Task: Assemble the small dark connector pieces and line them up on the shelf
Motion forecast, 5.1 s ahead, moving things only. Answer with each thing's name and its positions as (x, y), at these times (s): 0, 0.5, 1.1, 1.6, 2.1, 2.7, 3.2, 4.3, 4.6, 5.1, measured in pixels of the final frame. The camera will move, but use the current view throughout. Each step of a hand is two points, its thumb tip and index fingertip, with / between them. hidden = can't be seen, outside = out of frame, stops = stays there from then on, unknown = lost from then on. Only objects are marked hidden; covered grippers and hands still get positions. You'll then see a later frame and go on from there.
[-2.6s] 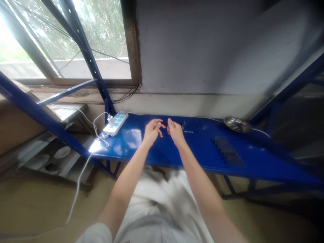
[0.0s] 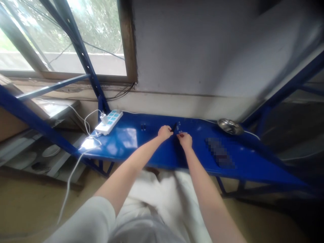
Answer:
small dark connector piece: (145, 127) (145, 127) (145, 127) (145, 127) (145, 126) (154, 125) (151, 125) (153, 122) (166, 129) (173, 133)
small clear tube: (145, 130) (145, 130) (145, 130) hidden hidden (160, 125) (157, 126) (170, 121) (179, 130) (181, 136)
left hand: (172, 133)/(172, 132) (175, 134)/(174, 133) (173, 135)/(171, 132) (149, 132)/(144, 122) (146, 129)/(145, 123) (154, 123)/(155, 122) (150, 122)/(151, 122) (158, 121)/(156, 120) (170, 130)/(169, 129) (175, 135)/(174, 135)
right hand: (178, 135)/(178, 136) (179, 135)/(178, 135) (179, 135)/(179, 136) (181, 135)/(182, 132) (185, 134)/(185, 131) unknown

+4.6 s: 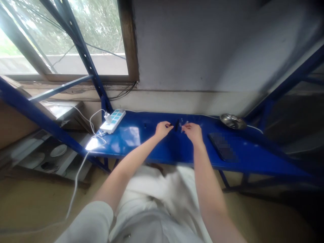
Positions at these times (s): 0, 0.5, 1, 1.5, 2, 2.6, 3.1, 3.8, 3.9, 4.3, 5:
small dark connector piece: (169, 126) (176, 130) (176, 132) (177, 132) hidden hidden hidden hidden hidden hidden hidden
small dark connector piece: (145, 125) (145, 125) (145, 125) (145, 125) (145, 125) (155, 121) (158, 120) (154, 118) (153, 117) (169, 127) (176, 133)
small clear tube: (182, 126) (184, 132) stops
small clear tube: (145, 128) (145, 128) (145, 128) hidden hidden (160, 121) (165, 122) (163, 119) (163, 119) (185, 124) (183, 136)
left hand: (173, 127)/(172, 126) (178, 131)/(177, 131) (178, 134)/(176, 134) (150, 117)/(151, 115) (145, 124)/(145, 120) (152, 118)/(153, 119) (160, 121)/(159, 120) (159, 118)/(156, 117) (157, 116)/(154, 116) (173, 128)/(171, 127) (177, 135)/(177, 136)
right hand: (183, 127)/(183, 127) (183, 134)/(183, 134) (182, 135)/(182, 135) (184, 133)/(186, 133) (171, 127)/(170, 128) (167, 120)/(166, 125) (168, 117)/(166, 127) (164, 121)/(162, 119) (165, 122)/(164, 121) (185, 129)/(185, 130) (183, 137)/(184, 137)

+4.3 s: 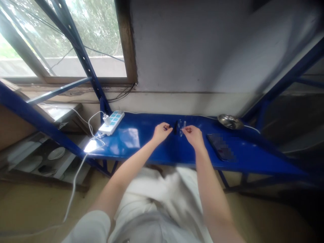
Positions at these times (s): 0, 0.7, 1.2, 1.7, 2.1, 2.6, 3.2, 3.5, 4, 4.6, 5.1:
small dark connector piece: (168, 128) (175, 134) (175, 135) (174, 135) (163, 126) (155, 124) (157, 125) (156, 126) (144, 121) (141, 127) (141, 126)
small clear tube: (184, 125) (182, 136) (181, 138) (182, 136) (178, 127) (166, 126) (163, 127) (160, 126) (147, 121) hidden hidden
left hand: (172, 129)/(170, 127) (176, 136)/(175, 137) (176, 137)/(174, 134) (175, 136)/(177, 134) (167, 125)/(166, 124) (159, 124)/(158, 122) (160, 125)/(160, 123) (159, 126)/(157, 127) (147, 123)/(146, 125) (142, 128)/(141, 129) (142, 129)/(141, 129)
right hand: (183, 130)/(184, 130) (182, 138)/(182, 138) (181, 139)/(182, 139) (182, 136)/(183, 137) (178, 131)/(178, 132) (167, 130)/(168, 130) (163, 128)/(164, 129) (160, 127)/(161, 128) (159, 129)/(158, 128) (164, 129)/(162, 129) (189, 120)/(188, 119)

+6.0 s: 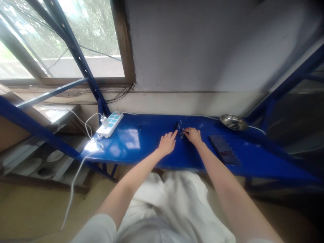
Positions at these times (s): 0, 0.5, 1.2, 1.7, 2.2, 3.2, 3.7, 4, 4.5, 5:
small dark connector piece: (176, 133) (175, 133) (154, 129) (154, 132) (156, 128) (142, 124) (143, 125) stops
small clear tube: (185, 131) (187, 131) (163, 127) (161, 131) (162, 129) (143, 128) stops
left hand: (175, 140)/(177, 130) (174, 137)/(177, 135) (155, 130)/(153, 130) (154, 132)/(153, 131) (157, 129)/(156, 127) (142, 125)/(144, 125) (142, 125)/(143, 124) (148, 120)/(148, 116) (171, 137)/(175, 128) (174, 134)/(177, 130)
right hand: (185, 132)/(183, 131) (188, 131)/(188, 132) (168, 127)/(169, 128) (162, 130)/(164, 131) (163, 128)/(164, 130) (165, 137)/(163, 135) (165, 137)/(163, 135) (165, 136)/(164, 135) (189, 136)/(190, 132) (180, 138)/(183, 137)

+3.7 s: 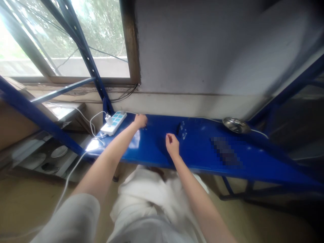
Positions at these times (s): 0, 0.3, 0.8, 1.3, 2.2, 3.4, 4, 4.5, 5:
small dark connector piece: (178, 130) (178, 130) (178, 130) (178, 130) (156, 128) (156, 128) (158, 127) (163, 128) (154, 119)
small clear tube: (184, 137) (184, 137) (184, 137) (184, 138) (180, 128) (168, 131) (170, 131) (169, 131) (155, 125)
left hand: (145, 125)/(146, 124) (151, 119)/(152, 116) (174, 137)/(178, 128) (176, 135)/(179, 131) (158, 128)/(158, 127) (157, 127)/(158, 126) (161, 127)/(161, 125) (166, 130)/(167, 128) (154, 121)/(155, 120)
right hand: (168, 137)/(166, 135) (168, 136)/(166, 135) (191, 137)/(192, 133) (183, 139)/(185, 138) (178, 132)/(177, 130) (172, 136)/(170, 133) (173, 135)/(172, 132) (172, 132)/(171, 129) (177, 138)/(176, 136)

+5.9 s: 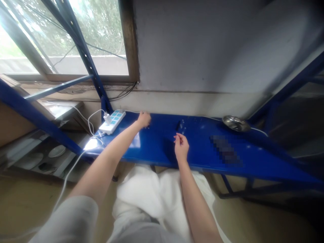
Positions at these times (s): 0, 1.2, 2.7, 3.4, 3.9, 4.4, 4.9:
small dark connector piece: (178, 126) (178, 126) (169, 122) (159, 122) (161, 123) (164, 123) (156, 121)
small clear tube: hidden (183, 134) (181, 134) (166, 127) (167, 127) (168, 126) (156, 126)
left hand: (147, 123)/(149, 124) (173, 133)/(179, 124) (170, 123)/(170, 124) (160, 124)/(160, 124) (162, 124)/(161, 124) (165, 125)/(166, 123) (157, 122)/(157, 122)
right hand: (178, 137)/(176, 135) (184, 135)/(186, 134) (181, 133)/(180, 134) (167, 130)/(168, 132) (168, 129)/(168, 131) (168, 126)/(169, 129) (178, 130)/(178, 128)

